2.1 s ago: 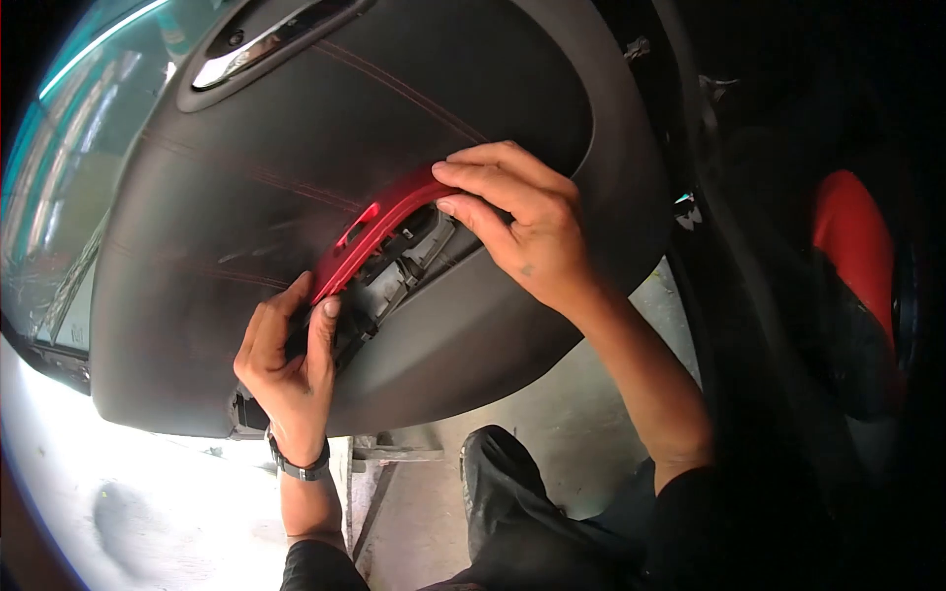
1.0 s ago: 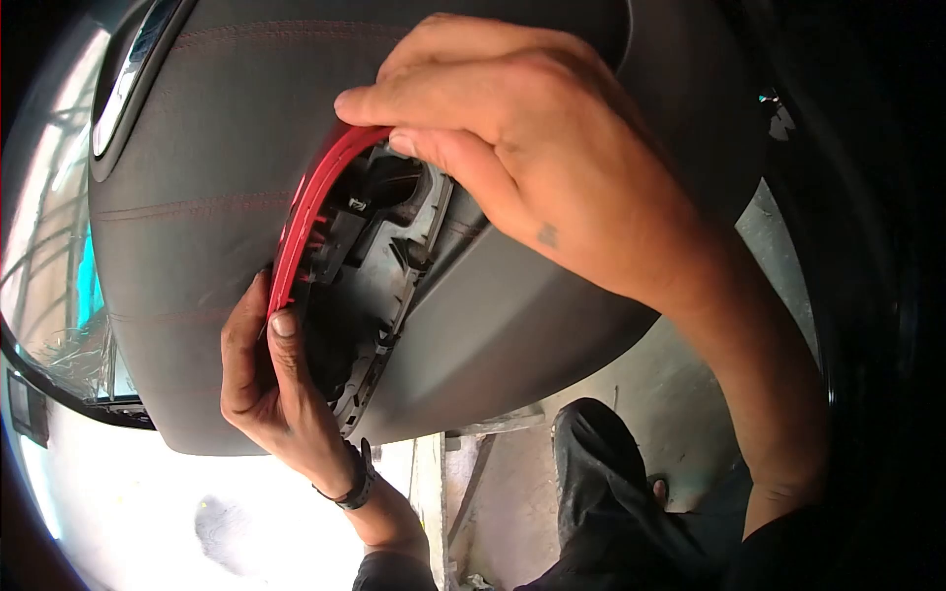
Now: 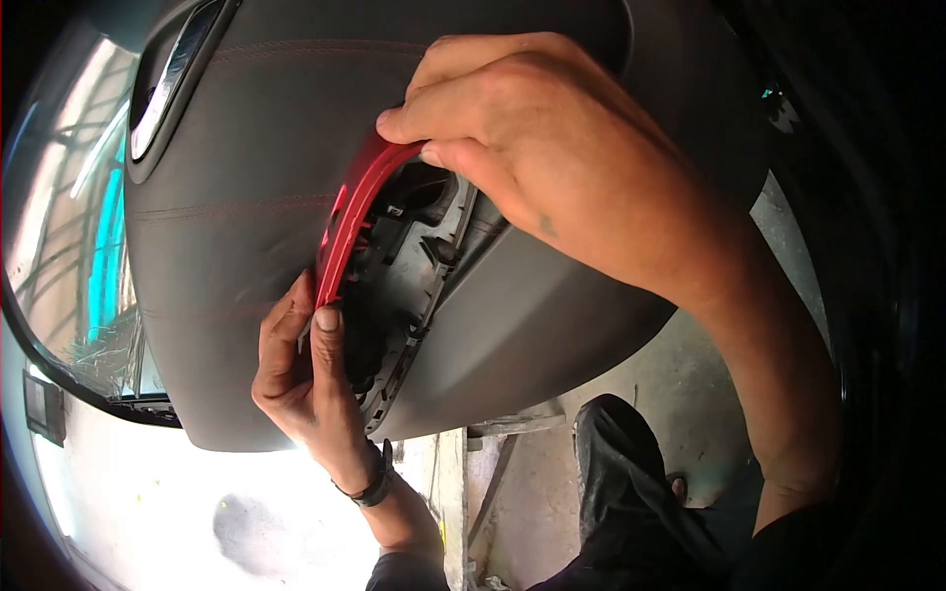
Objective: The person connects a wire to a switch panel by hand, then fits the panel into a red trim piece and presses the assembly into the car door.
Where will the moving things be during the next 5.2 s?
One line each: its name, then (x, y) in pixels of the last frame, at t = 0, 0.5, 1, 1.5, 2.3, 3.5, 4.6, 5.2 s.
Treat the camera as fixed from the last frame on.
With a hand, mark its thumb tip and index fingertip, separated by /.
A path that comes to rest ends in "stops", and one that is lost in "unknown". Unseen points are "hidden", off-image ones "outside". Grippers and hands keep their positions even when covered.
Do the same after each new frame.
red trim panel with window switch: (355, 204) (333, 235) (320, 234) (316, 255) (330, 255) (315, 214) (305, 209) (342, 239)
left hand: (317, 306)/(309, 276) (337, 321)/(305, 298) (313, 309)/(298, 287) (310, 326)/(292, 297) (355, 363)/(330, 355) (364, 365)/(345, 385) (354, 362)/(340, 379) (351, 360)/(341, 385)
right hand: (427, 144)/(399, 119) (404, 187)/(376, 138) (376, 170)/(345, 138) (372, 203)/(325, 159) (380, 257)/(296, 248) (336, 235)/(303, 205) (320, 261)/(314, 182) (368, 257)/(321, 234)

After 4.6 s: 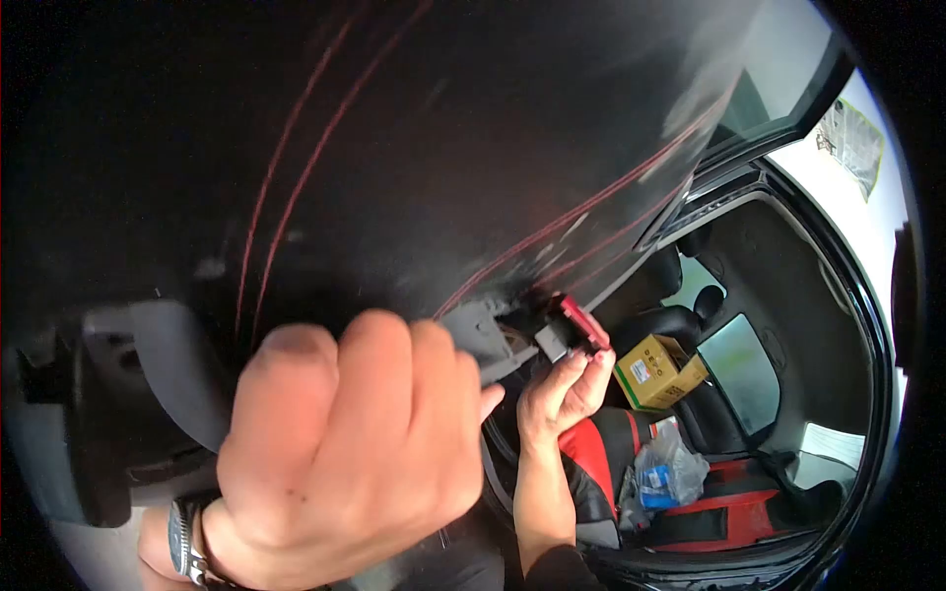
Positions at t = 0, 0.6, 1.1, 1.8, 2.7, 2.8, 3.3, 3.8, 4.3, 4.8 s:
red trim panel with window switch: (581, 324) (525, 313) (504, 322) (502, 323) (506, 323) (509, 325) (526, 326) stops
left hand: (437, 397)/(396, 410) (451, 394)/(400, 423) (457, 392)/(400, 421) (454, 392)/(405, 410) (438, 385)/(373, 386) (427, 382)/(373, 387) (420, 372)/(390, 389) (442, 382)/(444, 340) (484, 375)/(532, 309) (477, 363)/(524, 307)
right hand: (580, 353)/(577, 316) (524, 343)/(540, 303) (507, 356)/(524, 307) (509, 359)/(530, 306) (505, 362)/(530, 308) (506, 361)/(529, 309) (515, 368)/(533, 308) (519, 370)/(531, 312) (520, 366)/(534, 310) (629, 320)/(644, 280)

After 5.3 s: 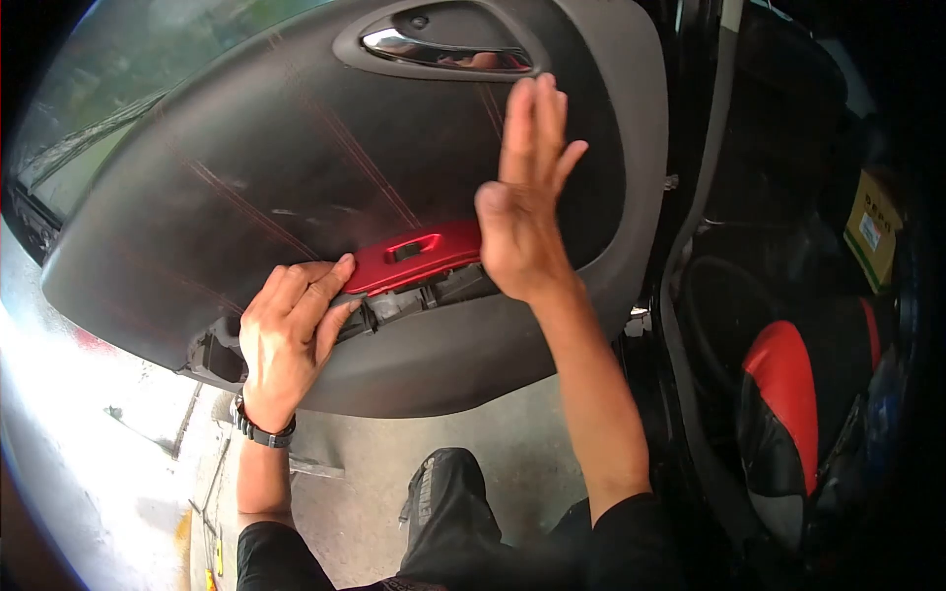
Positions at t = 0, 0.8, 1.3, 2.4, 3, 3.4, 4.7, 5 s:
red trim panel with window switch: (417, 256) (387, 264) (396, 259) (404, 257) (397, 262) (399, 261) (358, 272) (356, 265)
left hand: (354, 303)/(349, 257) (354, 312)/(351, 263) (352, 306)/(337, 258) (372, 291)/(359, 259) (379, 292)/(363, 259) (354, 313)/(336, 271) (305, 333)/(260, 342) (300, 334)/(260, 346)
right hand: (473, 190)/(521, 81) (396, 302)/(385, 252) (465, 265)/(430, 227) (448, 241)/(444, 218) (444, 258)/(430, 236) (462, 265)/(426, 218) (377, 286)/(338, 266) (377, 285)/(343, 267)

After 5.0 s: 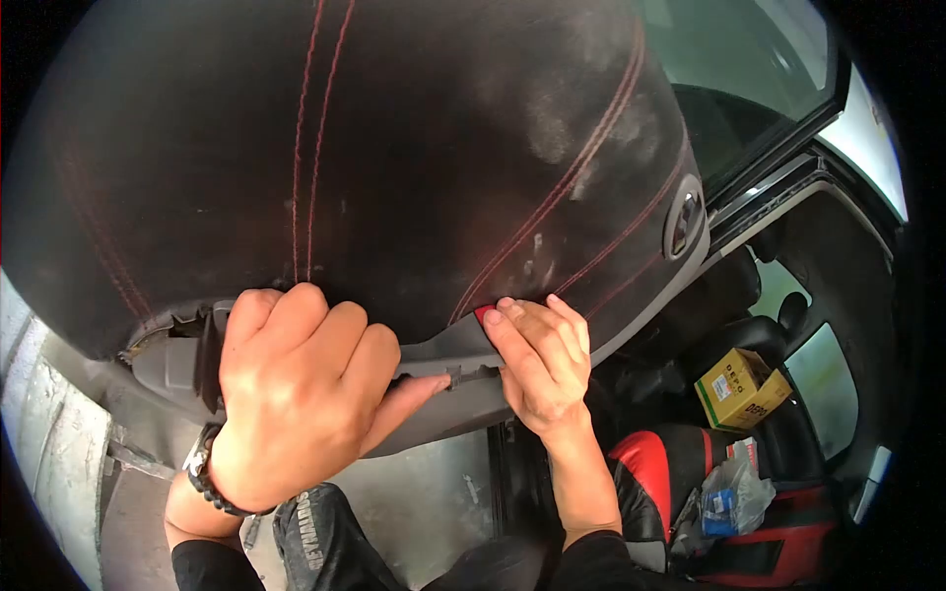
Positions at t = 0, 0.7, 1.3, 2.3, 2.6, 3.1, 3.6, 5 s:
red trim panel with window switch: (488, 315) (482, 315) hidden (546, 342) (571, 348) (584, 350) (578, 345) (569, 339)
left hand: (429, 384)/(356, 387) (402, 393)/(337, 388) (418, 384)/(352, 387) (471, 408)/(483, 345) (507, 376)/(535, 335) (564, 372)/(593, 335) (571, 357)/(585, 332) (571, 349)/(581, 322)
right hand: (492, 344)/(488, 316) (483, 343)/(484, 321) (497, 367)/(480, 324) (530, 387)/(567, 318) (592, 378)/(614, 351) (563, 421)/(565, 407) (556, 406)/(555, 393) (550, 388)/(543, 379)

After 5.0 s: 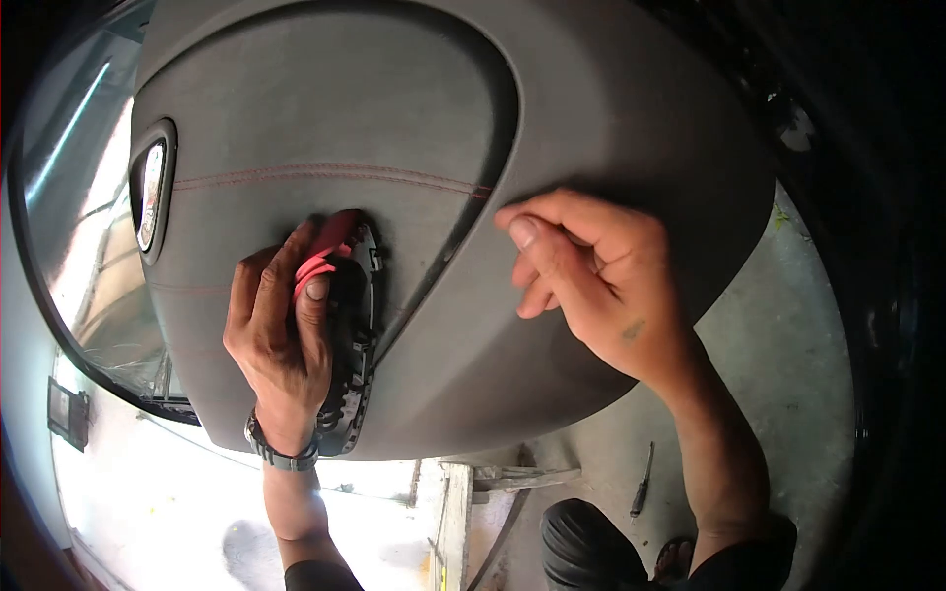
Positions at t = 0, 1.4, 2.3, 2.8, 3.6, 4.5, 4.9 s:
red trim panel with window switch: (325, 250) (321, 257) (277, 351) (294, 301) hidden (286, 298) (284, 286)
left hand: (319, 267)/(304, 223) (319, 268)/(299, 225) (292, 358)/(273, 341) (300, 347)/(281, 334) (296, 356)/(279, 341) (295, 349)/(283, 333) (289, 343)/(278, 326)
right hand: (517, 230)/(496, 232) (514, 228)/(491, 223) (400, 240)/(380, 193) (336, 249)/(316, 225) (331, 233)/(319, 210) (308, 249)/(306, 213) (322, 237)/(311, 215)

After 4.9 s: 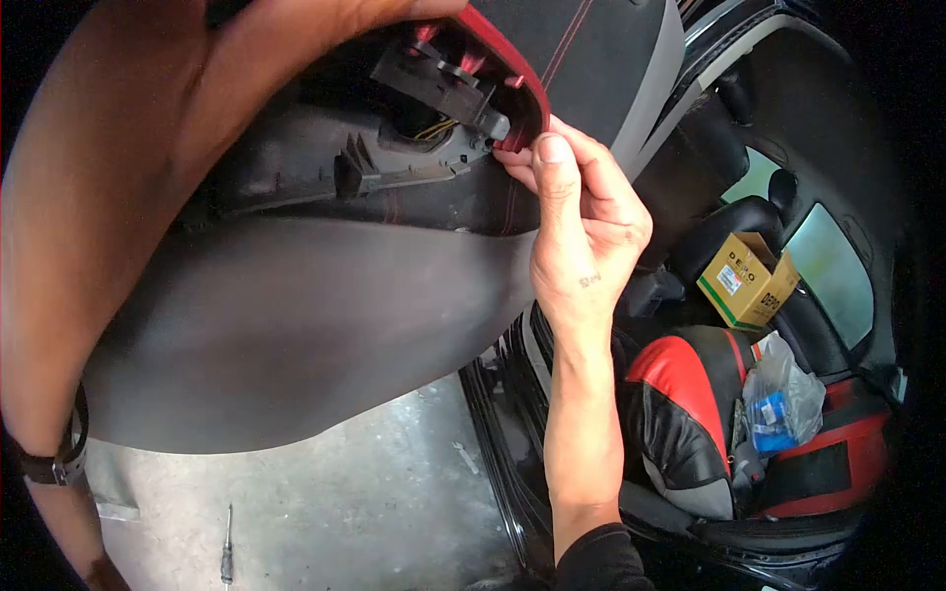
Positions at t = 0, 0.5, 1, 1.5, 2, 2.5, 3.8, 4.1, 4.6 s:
red trim panel with window switch: (470, 52) (468, 43) (462, 36) (468, 36) (476, 32) (486, 31) (459, 39) (463, 41) (468, 53)
left hand: (381, 47)/outside (347, 0)/outside outside outside outside outside outside outside outside
right hand: (532, 142)/(527, 110) (502, 156)/(518, 120) (515, 140)/(526, 126) (504, 137)/(520, 123) (507, 153)/(512, 144) (508, 143)/(509, 140) (520, 148)/(514, 131) (517, 148)/(512, 131) (512, 155)/(522, 128)

